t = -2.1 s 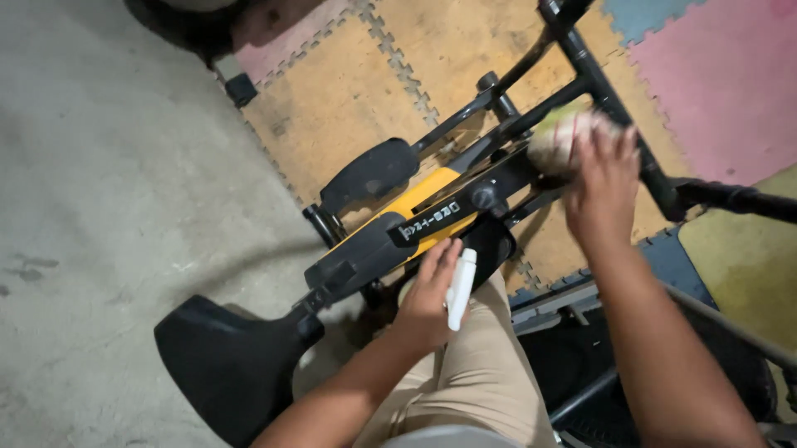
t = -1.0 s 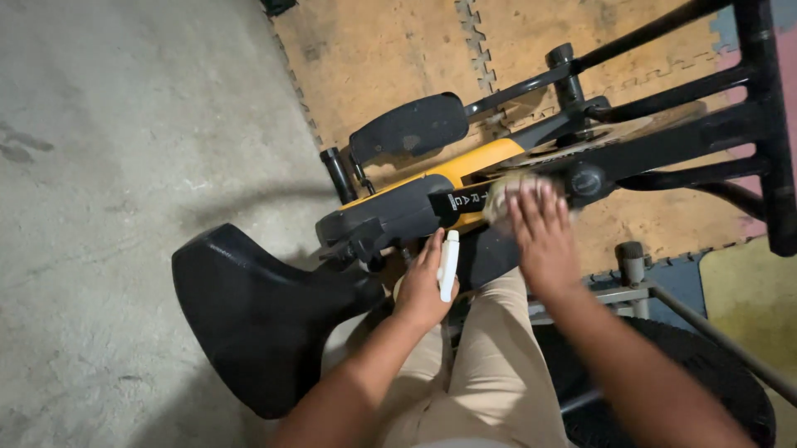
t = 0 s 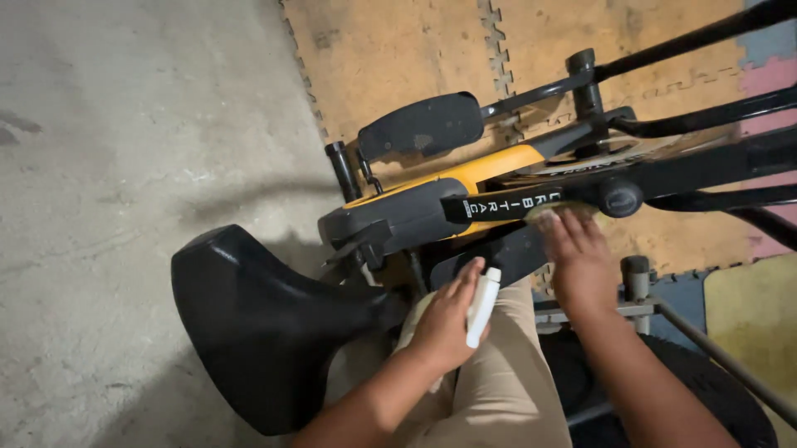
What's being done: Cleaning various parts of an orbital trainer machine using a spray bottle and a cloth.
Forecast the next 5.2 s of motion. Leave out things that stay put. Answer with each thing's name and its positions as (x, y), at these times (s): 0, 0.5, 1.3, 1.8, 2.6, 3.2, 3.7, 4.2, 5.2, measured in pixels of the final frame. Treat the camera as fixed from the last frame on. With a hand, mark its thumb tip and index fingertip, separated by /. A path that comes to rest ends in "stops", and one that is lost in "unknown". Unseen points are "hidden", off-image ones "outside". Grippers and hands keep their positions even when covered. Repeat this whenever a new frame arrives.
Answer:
white spray bottle: (481, 309) (510, 327) (522, 348) (485, 432) outside outside outside outside outside
red-checked cloth with green edge: (560, 219) (591, 198) (601, 201) (617, 287) (433, 316) (238, 418) (162, 312) (280, 385) (318, 364)
left hand: (484, 322)/(474, 259) (509, 342)/(510, 273) (516, 368)/(525, 293) outside/(498, 366) outside/(301, 447) outside outside outside outside
right hand: (561, 249)/(552, 215) (581, 206)/(595, 189) (636, 200)/(635, 195) (660, 272)/(623, 253) (452, 299)/(416, 278) (254, 447)/(213, 408) (157, 349)/(128, 299) (304, 421)/(263, 381) (351, 394)/(304, 342)

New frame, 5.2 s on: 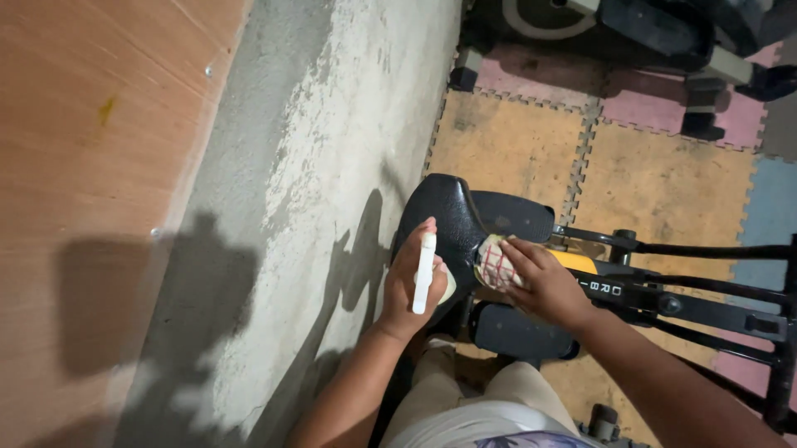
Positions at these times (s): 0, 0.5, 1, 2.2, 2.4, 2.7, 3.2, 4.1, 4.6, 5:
white spray bottle: (427, 279) (412, 279) (384, 291) (657, 322) (616, 323) (528, 344) (481, 346) (466, 347) (464, 355) (453, 350)
red-checked cloth with green edge: (498, 263) (434, 215) (426, 257) (707, 395) (689, 395) (622, 366) (552, 306) (513, 319) (473, 307) (451, 278)
left hand: (434, 264)/(430, 234) (424, 266)/(414, 231) (389, 279)/(370, 246) (674, 330)/(701, 291) (626, 332)/(645, 294) (534, 347)/(533, 312) (486, 350)/(480, 324) (471, 344)/(453, 337) (472, 353)/(443, 341) (461, 350)/(435, 341)
right hand: (505, 292)/(502, 244) (425, 249)/(428, 206) (403, 304)/(383, 270) (732, 403)/(712, 396) (713, 402)/(694, 390) (631, 367)/(617, 353) (556, 294)/(542, 289) (513, 310)/(502, 310) (489, 315)/(470, 296) (472, 305)/(448, 292)

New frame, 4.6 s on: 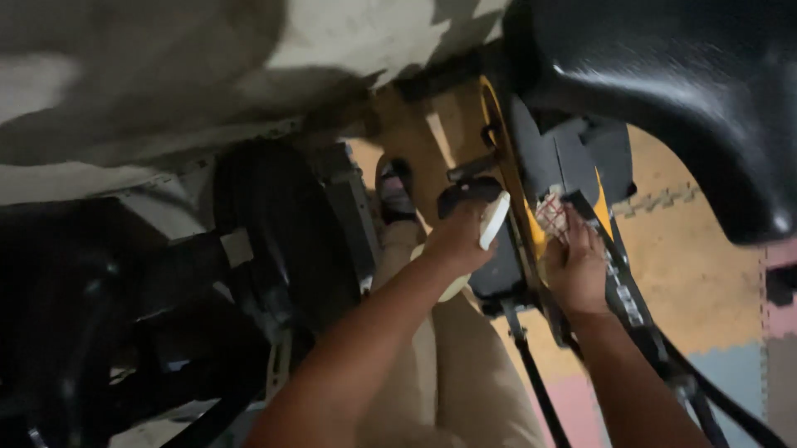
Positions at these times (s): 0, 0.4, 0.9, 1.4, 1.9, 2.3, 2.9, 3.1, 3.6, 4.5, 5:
white spray bottle: (484, 235) (491, 219) (483, 220) (479, 224) (479, 226) (478, 241) (456, 256) (435, 252) (435, 279) (509, 258) (541, 259)
red-checked cloth with green edge: (553, 217) (547, 181) (531, 179) (513, 110) (538, 192) (554, 163) (508, 241) (480, 207) (475, 279) (560, 222) (598, 290)
left hand: (495, 241)/(484, 204) (498, 227)/(488, 193) (488, 231)/(473, 193) (485, 238)/(472, 197) (485, 236)/(474, 199) (482, 260)/(479, 216) (462, 266)/(453, 232) (443, 263)/(429, 230) (441, 285)/(429, 253) (511, 270)/(512, 230) (543, 264)/(556, 236)
right hand: (553, 239)/(568, 206) (523, 220)/(527, 187) (522, 212)/(514, 170) (504, 124)/(512, 101) (524, 227)/(537, 190) (534, 163)/(548, 154) (511, 268)/(501, 241) (478, 240)/(461, 219) (489, 300)/(473, 286) (546, 231)/(564, 209) (576, 312)/(599, 289)

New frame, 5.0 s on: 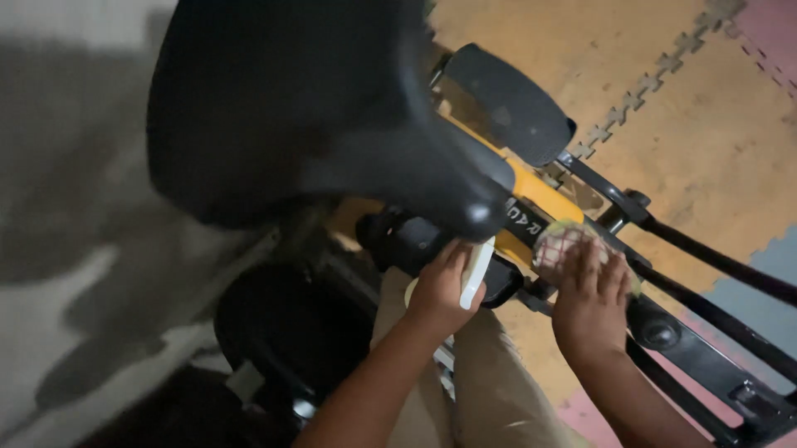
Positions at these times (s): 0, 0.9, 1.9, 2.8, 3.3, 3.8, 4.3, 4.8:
white spray bottle: (473, 276) (481, 274) (529, 309) (572, 329) (567, 348) (565, 367) (587, 383) (581, 392)
red-checked cloth with green edge: (575, 253) (579, 230) hidden hidden hidden hidden (601, 352) (637, 394)
left hand: (479, 280)/(474, 237) (488, 274)/(500, 238) (537, 304)/(556, 272) (576, 326)/(599, 296) (562, 351)/(599, 328) (562, 365)/(601, 346) (592, 375)/(619, 370) (583, 387)/(618, 370)
right hand: (565, 294)/(575, 250) (553, 223)/(567, 220) (556, 305)/(556, 292) (537, 313)/(541, 310) (523, 307)/(531, 299) (572, 319)/(574, 312) (616, 356)/(629, 352) (632, 387)/(650, 386)

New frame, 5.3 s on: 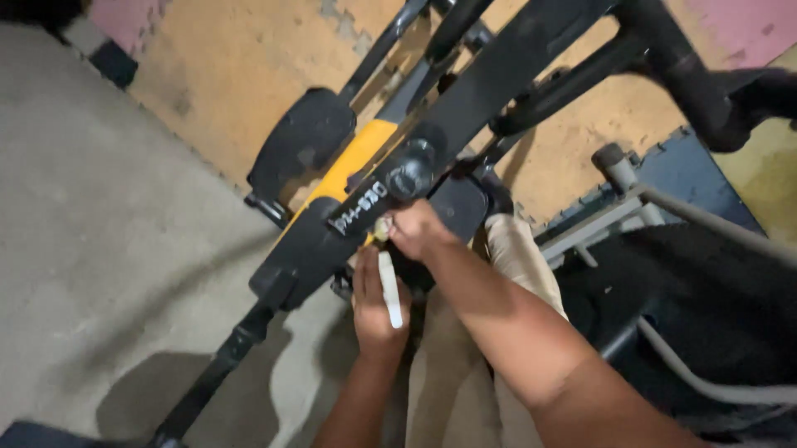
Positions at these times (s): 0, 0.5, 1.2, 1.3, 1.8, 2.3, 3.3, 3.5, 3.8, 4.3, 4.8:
white spray bottle: (390, 290) (398, 292) (366, 272) (372, 270) (365, 258) (330, 205) (305, 189) (299, 206) (300, 209) (302, 199) (308, 192)
red-checked cloth with green edge: (386, 228) (501, 150) (484, 42) (475, 51) (436, 94) (451, 67) (402, 81) (321, 170) (356, 110) (290, 188) (420, 56)
left hand: (394, 280)/(378, 253) (406, 275)/(387, 237) (375, 265)/(334, 236) (382, 267)/(337, 232) (383, 267)/(326, 229) (339, 209)/(320, 179) (311, 179)/(283, 166) (296, 196)/(273, 185) (301, 196)/(280, 186) (315, 183)/(290, 173) (324, 180)/(297, 161)
right hand: (372, 221)/(354, 210) (499, 193)/(485, 158) (488, 100)/(456, 79) (474, 102)/(446, 85) (462, 114)/(419, 112) (473, 70)/(465, 69) (412, 113)/(404, 99) (350, 175)/(327, 180) (364, 114)/(363, 107) (297, 183)/(297, 193) (433, 59)/(404, 64)

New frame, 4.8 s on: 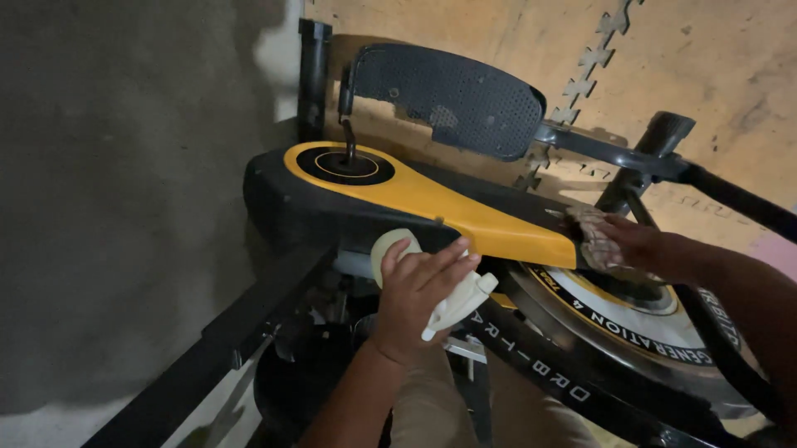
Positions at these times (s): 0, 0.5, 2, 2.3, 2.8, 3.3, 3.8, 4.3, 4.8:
white spray bottle: (436, 289) (459, 277) (446, 286) (420, 299) (370, 318) (379, 310) (382, 316) (395, 334) (398, 334)
red-checked cloth with green edge: (598, 240) (537, 236) (551, 235) (411, 225) (512, 211) (401, 223) (311, 207) (477, 230) (366, 223)
left hand: (463, 299)/(475, 260) (476, 289)/(500, 260) (470, 308)/(482, 254) (441, 296)/(444, 260) (397, 316)/(388, 304) (412, 326)/(399, 307) (416, 326)/(405, 309) (428, 350)/(430, 341) (423, 346)/(424, 327)
right hand: (602, 258)/(579, 221) (543, 249)/(524, 220) (580, 276)/(560, 255) (432, 258)/(411, 233) (516, 226)/(504, 212) (412, 231)/(391, 203) (323, 224)/(303, 200) (494, 247)/(470, 217) (390, 258)/(360, 215)

